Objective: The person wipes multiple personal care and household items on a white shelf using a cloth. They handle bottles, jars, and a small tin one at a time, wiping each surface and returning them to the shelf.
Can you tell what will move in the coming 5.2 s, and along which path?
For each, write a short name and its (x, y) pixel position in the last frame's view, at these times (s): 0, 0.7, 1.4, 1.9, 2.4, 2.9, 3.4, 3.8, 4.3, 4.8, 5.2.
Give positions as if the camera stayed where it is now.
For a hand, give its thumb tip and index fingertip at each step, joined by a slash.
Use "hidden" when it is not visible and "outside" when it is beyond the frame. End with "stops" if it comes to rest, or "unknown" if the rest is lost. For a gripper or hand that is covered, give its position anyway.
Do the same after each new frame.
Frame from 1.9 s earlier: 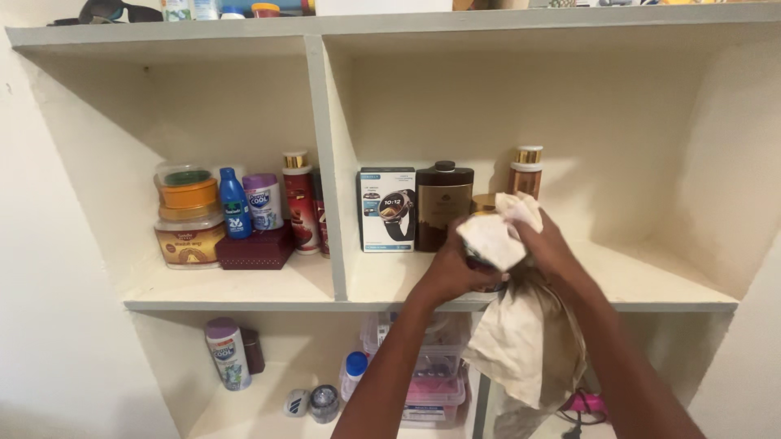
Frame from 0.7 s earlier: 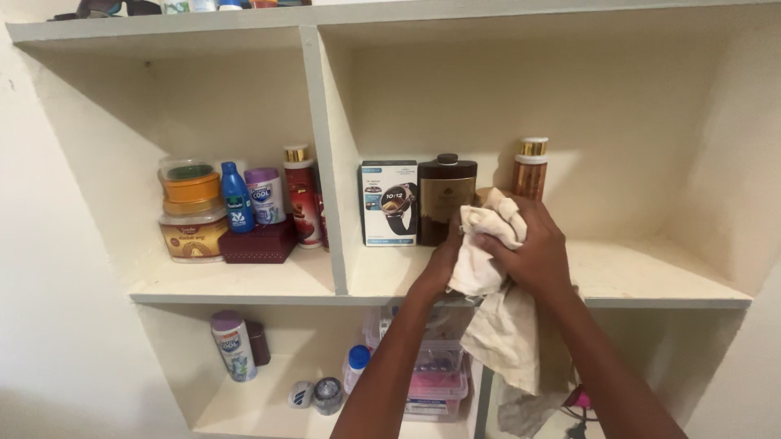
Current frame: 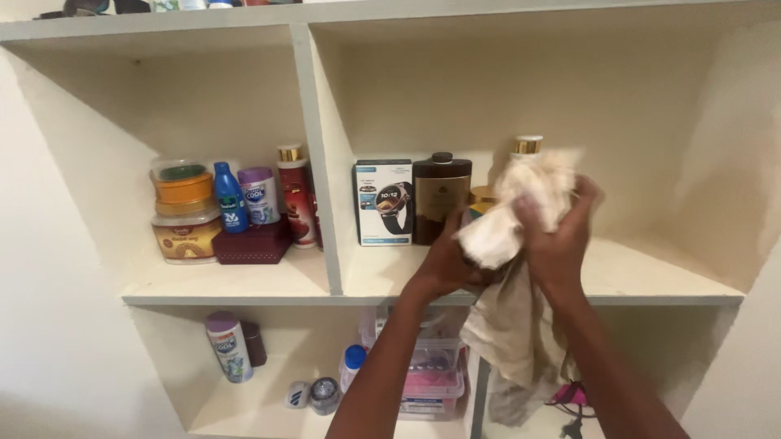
colorful round Fastrack tin: (478, 259) (491, 255) (476, 242) (473, 238) (471, 243) (451, 231) (454, 232) (448, 233) (449, 232) (445, 230) (442, 225)
cream cleaning cloth: (515, 287) (512, 309) (508, 317) (507, 322) (520, 336) (498, 317) (494, 325) (484, 338) (495, 303) (482, 330) (488, 307)
left hand: (496, 280)/(475, 209) (500, 285)/(491, 234) (496, 279)/(460, 199) (482, 267)/(459, 206) (477, 234)/(456, 205) (466, 225)/(431, 203) (444, 217)/(435, 204) (439, 220)/(427, 203) (437, 216)/(428, 204) (429, 212)/(422, 207) (436, 216)/(423, 204)
right hand: (516, 212)/(555, 184) (475, 200)/(495, 191) (510, 219)/(499, 215) (498, 248)/(511, 216) (509, 282)/(515, 245) (479, 224)/(505, 190) (469, 239)/(494, 233) (461, 269)/(479, 254) (508, 218)/(528, 203) (453, 252)/(473, 245) (497, 220)/(515, 201)

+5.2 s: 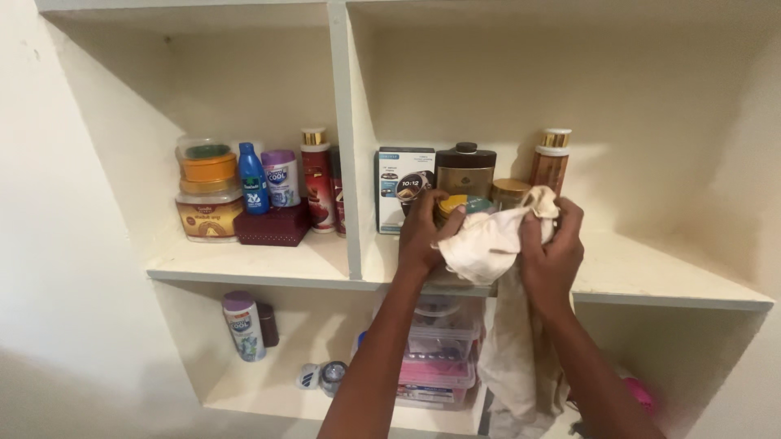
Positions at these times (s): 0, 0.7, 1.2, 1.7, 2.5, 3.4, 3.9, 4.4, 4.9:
cream cleaning cloth: (508, 305) (498, 333) (499, 318) (486, 320) (506, 306) (512, 344) (493, 309) (500, 344) (496, 302)
left hand: (458, 210)/(445, 197) (462, 207)/(447, 197) (455, 204)/(447, 202) (457, 206)/(445, 208) (466, 212)/(445, 194) (460, 207)/(447, 199) (440, 203)/(450, 193) (450, 206)/(454, 201) (467, 215)/(448, 203)
right hand: (523, 217)/(542, 199) (474, 254)/(496, 249) (521, 230)/(537, 208) (471, 237)/(506, 211) (523, 229)/(533, 213) (486, 261)/(499, 262) (483, 225)/(500, 203) (467, 261)/(494, 261) (503, 228)/(525, 203)

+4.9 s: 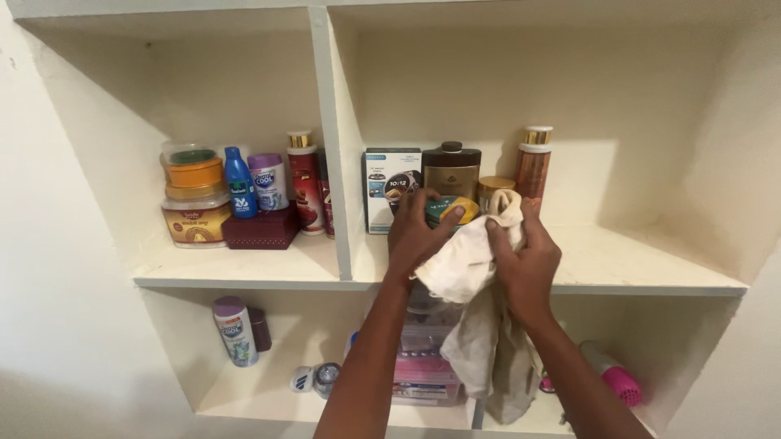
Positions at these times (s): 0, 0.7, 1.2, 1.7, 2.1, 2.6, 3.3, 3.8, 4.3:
cream cleaning cloth: (486, 299) (494, 334) (487, 310) (469, 338) (484, 308) (477, 334) (493, 308) (474, 337) (484, 342)
left hand: (455, 212)/(436, 201) (454, 206)/(441, 200) (443, 203)/(436, 201) (444, 206)/(432, 208) (441, 205)/(440, 198) (463, 220)/(450, 206) (464, 217)/(452, 204) (471, 225)/(446, 203) (468, 225)/(438, 201)
right hand: (491, 225)/(512, 199) (468, 262)/(494, 267) (495, 217)/(511, 197) (455, 262)/(490, 256) (509, 232)/(523, 217) (458, 252)/(494, 236) (485, 228)/(510, 204) (460, 260)/(498, 235) (479, 283)/(493, 261)

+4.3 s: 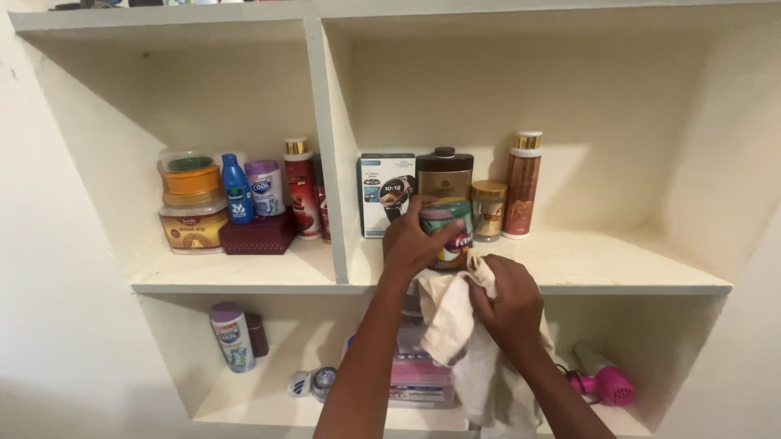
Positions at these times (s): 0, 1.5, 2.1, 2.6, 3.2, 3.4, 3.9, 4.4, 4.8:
cream cleaning cloth: (478, 339) (481, 322) (463, 314) (476, 321) (486, 327) (482, 324) (466, 322) (477, 325) (500, 332)
left hand: (462, 226)/(432, 203) (428, 203)/(430, 210) (427, 202)/(425, 210) (430, 202)/(428, 206) (429, 204)/(428, 206) (431, 203)/(429, 205) (431, 204)/(426, 208) (434, 205)/(431, 207) (442, 211)/(432, 213)
right hand: (473, 281)/(486, 260) (461, 249)/(463, 214) (429, 261)/(470, 204) (473, 239)/(477, 216) (467, 255)/(477, 216) (474, 245)/(484, 221) (435, 263)/(477, 218) (451, 251)/(483, 225) (485, 255)/(500, 226)

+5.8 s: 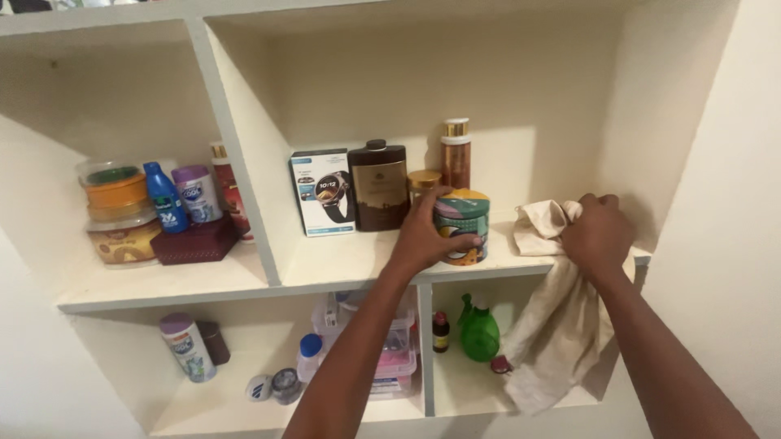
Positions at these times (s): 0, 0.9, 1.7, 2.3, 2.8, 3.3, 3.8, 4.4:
colorful round Fastrack tin: (460, 227) (497, 202) (501, 203) (501, 202) (494, 204) stops
cream cleaning cloth: (559, 302) (568, 306) (568, 308) (568, 306) (573, 308) (570, 301) (404, 368) (256, 429)
left hand: (479, 243)/(445, 188) (500, 218)/(493, 180) (493, 224)/(503, 182) (499, 229)/(509, 182) (506, 225)/(512, 179) (467, 287)/(469, 241) (313, 334)/(314, 316) (200, 350)/(158, 320)
right hand: (575, 222)/(581, 208) (588, 219)/(589, 203) (592, 217)/(591, 205) (592, 220)/(593, 204) (588, 223)/(596, 208) (588, 224)/(601, 211) (378, 331)/(387, 306) (264, 389)/(245, 372)

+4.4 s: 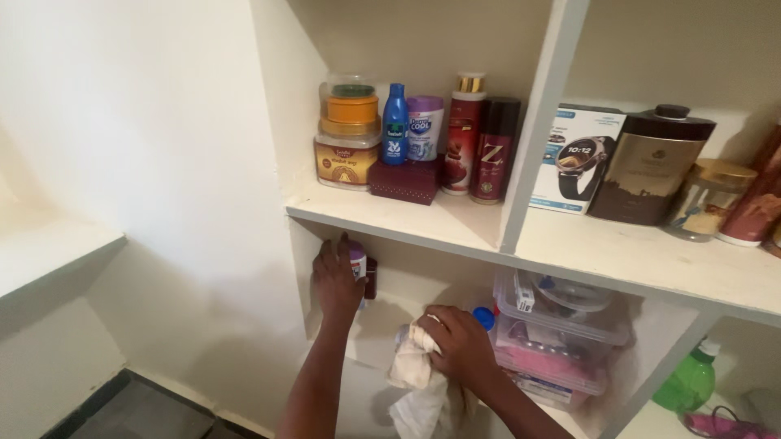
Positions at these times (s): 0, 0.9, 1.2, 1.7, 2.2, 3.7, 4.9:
cream cleaning cloth: (422, 384) (500, 419) (623, 437) outside (703, 347) (692, 344) (740, 339)
powder bottle with purple cap: (355, 271) (458, 320) (601, 323) (681, 209) (614, 210) (605, 223) (606, 229)
left hand: (365, 278)/(342, 238) (483, 330)/(454, 283) (646, 365)/(638, 287) (727, 252)/(742, 165) (647, 230)/(693, 191) (643, 253)/(673, 206) (659, 277)/(682, 207)
right hand: (432, 346)/(422, 324) (512, 385)/(513, 358) (665, 384)/(706, 367) outside (713, 237)/(750, 196) (697, 252)/(718, 209) (749, 246)/(743, 215)

